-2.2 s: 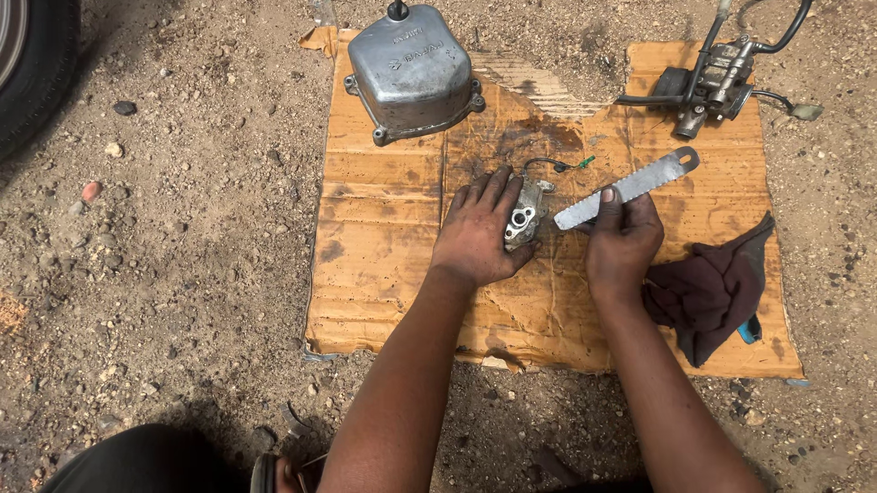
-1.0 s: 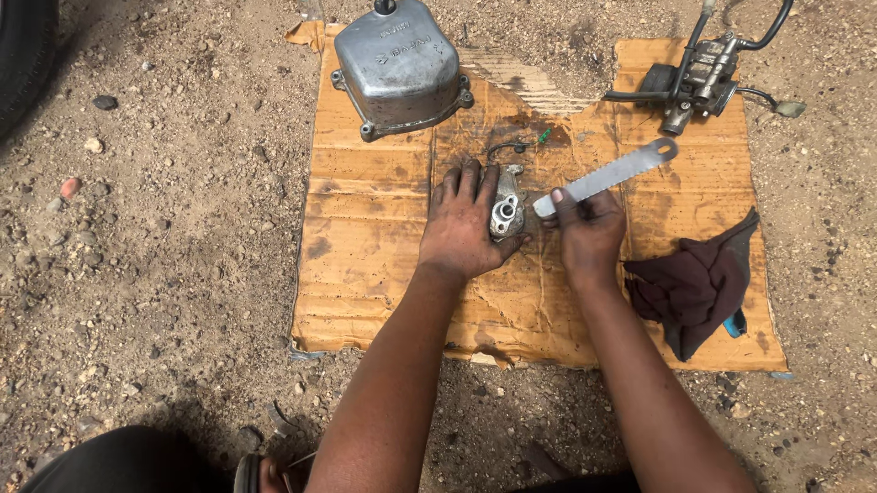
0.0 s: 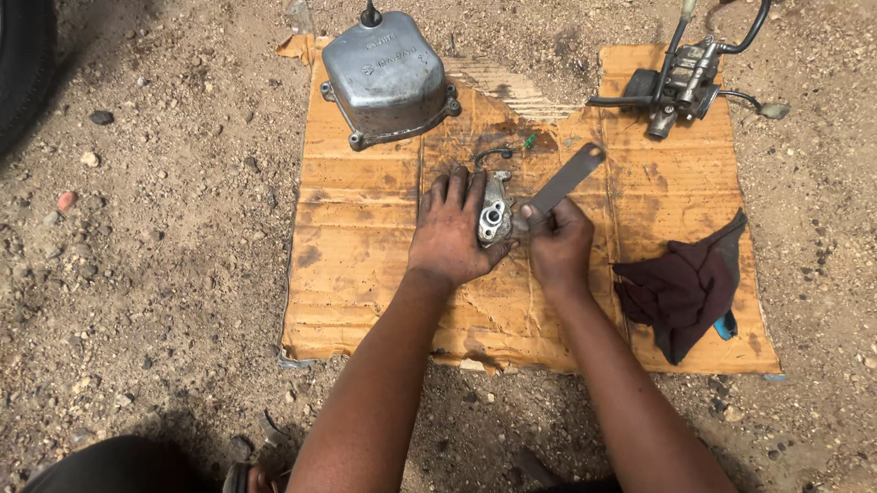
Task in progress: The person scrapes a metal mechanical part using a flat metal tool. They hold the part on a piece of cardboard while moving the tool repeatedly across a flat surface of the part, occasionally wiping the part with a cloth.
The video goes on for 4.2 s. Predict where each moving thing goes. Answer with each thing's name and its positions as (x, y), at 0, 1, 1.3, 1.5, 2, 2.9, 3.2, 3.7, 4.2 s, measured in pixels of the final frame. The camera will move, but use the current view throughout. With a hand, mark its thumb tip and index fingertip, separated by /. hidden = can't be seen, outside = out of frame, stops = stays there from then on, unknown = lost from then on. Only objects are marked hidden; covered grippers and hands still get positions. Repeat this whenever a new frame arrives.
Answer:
right hand: (530, 192)/(532, 195) (521, 204)/(523, 208) (519, 208)/(520, 212) (518, 205)/(518, 208) (515, 208)/(517, 214) (524, 205)/(524, 211) (525, 205)/(526, 210) (519, 205)/(520, 213) (520, 209)/(525, 222)

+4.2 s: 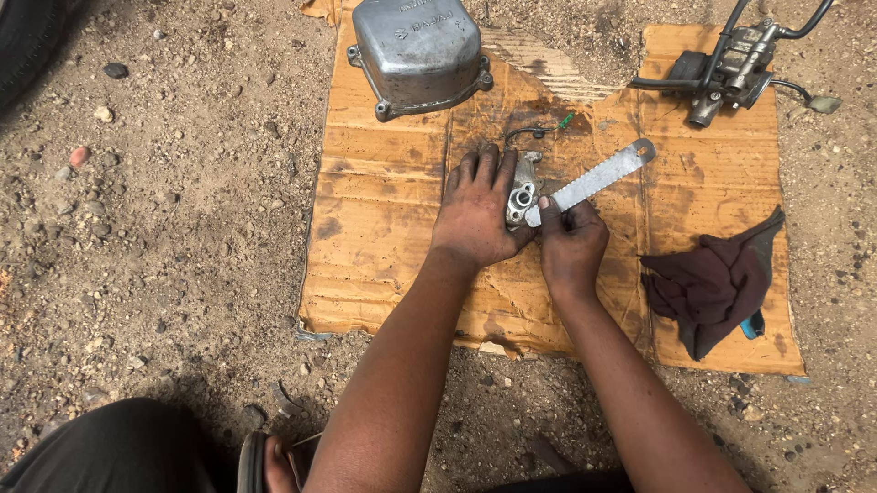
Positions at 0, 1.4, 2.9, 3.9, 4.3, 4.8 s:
flat serrated metal blade: (591, 182) (588, 188) (585, 183) (581, 174) (630, 166) (600, 170)
left hand: (528, 235)/(507, 150) (526, 231)/(506, 148) (529, 225)/(500, 149) (516, 228)/(507, 150) (512, 233)/(520, 152) (516, 231)/(523, 162)
right hand: (548, 198)/(552, 212) (545, 202)/(545, 204) (540, 203)/(541, 209) (543, 195)/(545, 210) (578, 180)/(576, 192) (551, 186)/(552, 201)

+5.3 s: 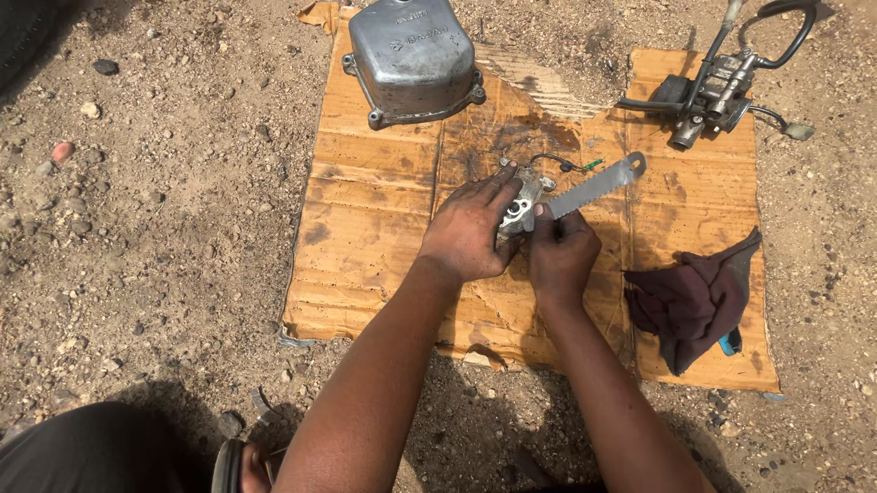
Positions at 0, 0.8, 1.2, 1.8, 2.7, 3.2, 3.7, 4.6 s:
flat serrated metal blade: (585, 192) (588, 183) (578, 189) (576, 194) (621, 183) (616, 187) stops
left hand: (507, 248)/(516, 178) (509, 241)/(514, 177) (513, 244)/(517, 174) (512, 245)/(518, 176) (510, 247)/(522, 173) (524, 236)/(517, 166) stops
right hand: (545, 201)/(544, 217) (543, 207)/(546, 213) (535, 211)/(537, 221) (539, 213)/(539, 217) (571, 191)/(563, 199) (566, 199)/(560, 210) stops

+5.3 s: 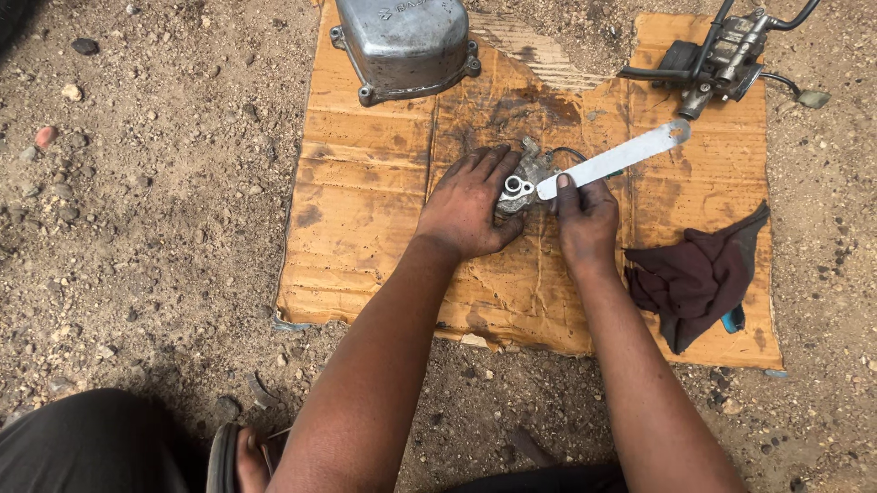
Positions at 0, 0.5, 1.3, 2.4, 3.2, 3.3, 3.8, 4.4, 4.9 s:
right hand: (560, 180)/(556, 185) (552, 186)/(548, 191) (558, 183)/(553, 188) (555, 183)/(549, 201) (552, 186)/(548, 209) (554, 187)/(547, 208) (563, 183)/(550, 213) (549, 184)/(545, 216) (551, 186)/(540, 210)

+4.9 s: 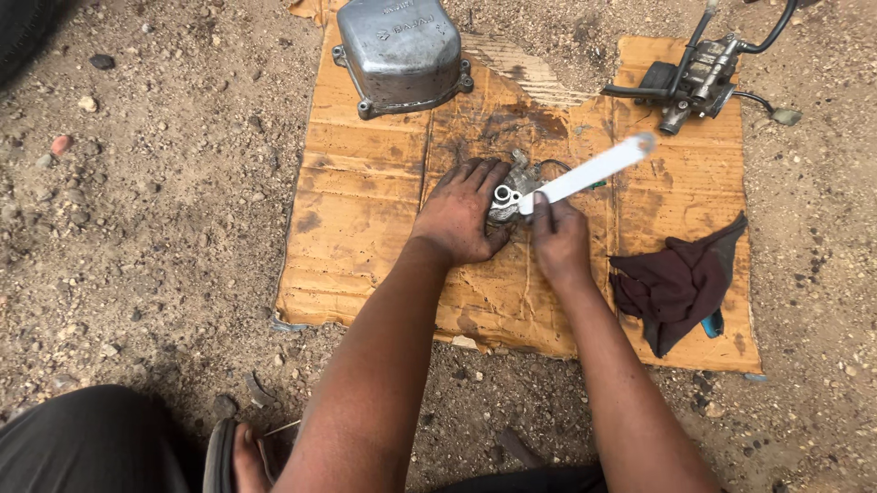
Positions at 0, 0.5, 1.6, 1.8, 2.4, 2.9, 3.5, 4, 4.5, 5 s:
flat serrated metal blade: (588, 174) (621, 156) (575, 152) (577, 154) (579, 155) (570, 163) (564, 162) (574, 166) (735, 152) (731, 140)
left hand: (505, 232)/(501, 159) (506, 236)/(503, 161) (502, 236)/(500, 162) (504, 235)/(499, 161) (504, 233)/(499, 161) (506, 232)/(501, 160) (505, 233)/(502, 160) (506, 233)/(502, 160) (501, 229)/(495, 165) (497, 206)/(512, 164)
right hand: (536, 196)/(526, 219) (566, 198)/(575, 198) (531, 197)/(541, 191) (531, 195)/(540, 190) (530, 197)/(542, 197) (529, 200)/(536, 193) (527, 201)/(532, 200) (532, 204)/(536, 201) (646, 152)/(659, 152) (635, 148)/(654, 140)

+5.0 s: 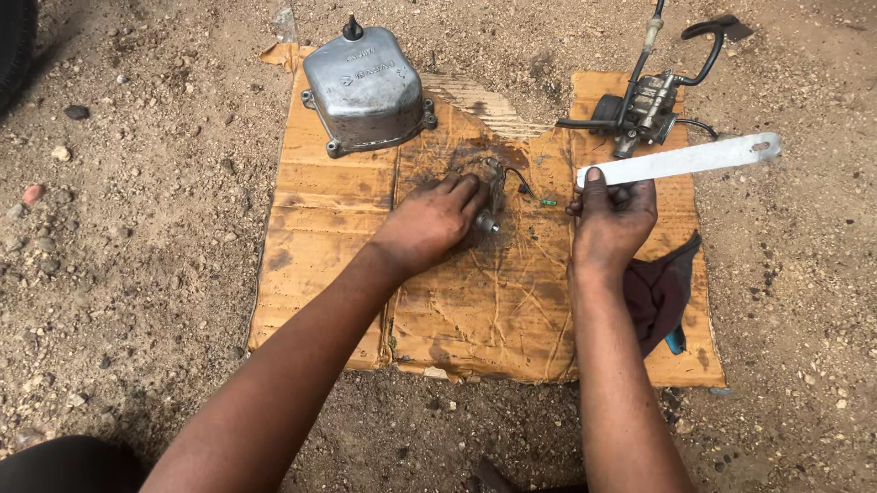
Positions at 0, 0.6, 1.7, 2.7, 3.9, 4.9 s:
small metal engine part with wire: (484, 201) (462, 209) (472, 217) (470, 209) (447, 213) (458, 227)
flat serrated metal blade: (678, 162) (671, 171) (619, 182) (675, 194) (581, 187) (567, 213)
left hand: (470, 231)/(482, 191) (462, 255)/(449, 187) (457, 241)/(460, 208) (440, 231)/(454, 196) (464, 241)/(442, 183) (456, 250)/(441, 196)
right hand: (594, 171)/(610, 164) (592, 173)/(603, 168) (564, 181)/(562, 186) (627, 177)/(613, 182) (537, 193)/(528, 203) (539, 229)/(540, 227)

